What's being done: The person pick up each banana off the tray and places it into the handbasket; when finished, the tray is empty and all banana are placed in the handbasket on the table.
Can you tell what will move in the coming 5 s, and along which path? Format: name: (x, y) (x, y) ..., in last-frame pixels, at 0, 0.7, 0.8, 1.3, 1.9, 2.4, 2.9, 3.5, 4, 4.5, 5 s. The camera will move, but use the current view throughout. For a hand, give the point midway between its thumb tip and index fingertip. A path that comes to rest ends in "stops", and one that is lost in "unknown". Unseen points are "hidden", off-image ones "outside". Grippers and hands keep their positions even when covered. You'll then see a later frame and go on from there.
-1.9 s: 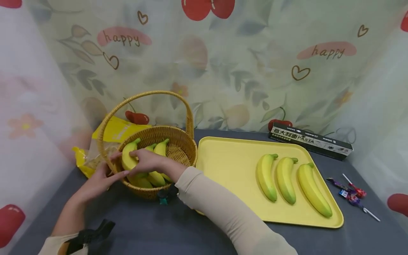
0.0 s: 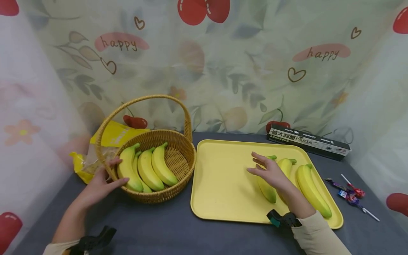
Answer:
yellow banana: (263, 181) (258, 176) (256, 174) (255, 169) (221, 158) (195, 151) (181, 159) (149, 161) (141, 167) stops
right hand: (247, 159) (257, 172) (256, 172) (254, 168) (224, 162) (197, 154) (186, 162) (152, 159) (145, 162) (152, 159) (190, 156)

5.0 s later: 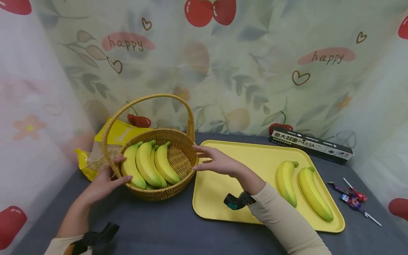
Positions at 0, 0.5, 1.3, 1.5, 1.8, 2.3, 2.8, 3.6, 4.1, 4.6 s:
yellow banana: (284, 183) (284, 183) (284, 183) (283, 184) (281, 181) (276, 175) (250, 161) (197, 159) (171, 152) (161, 156)
right hand: (194, 156) (238, 162) (281, 167) (280, 172) (280, 173) (273, 168) (249, 160) (200, 161) (174, 153) (162, 154)

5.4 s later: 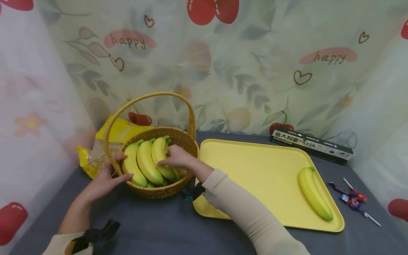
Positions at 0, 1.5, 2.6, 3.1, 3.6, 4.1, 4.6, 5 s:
yellow banana: (312, 193) (312, 193) (312, 193) (310, 191) (303, 180) (267, 166) (225, 159) (197, 157)
right hand: (162, 158) (273, 157) (311, 182) (308, 187) (300, 178) (265, 163) (226, 158) (197, 156)

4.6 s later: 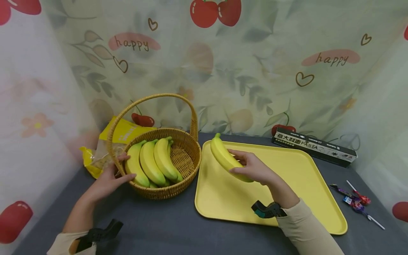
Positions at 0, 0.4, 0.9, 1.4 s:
yellow banana: (226, 159) (199, 158) (180, 154) (175, 155)
right hand: (227, 159) (199, 156) (180, 149) (175, 152)

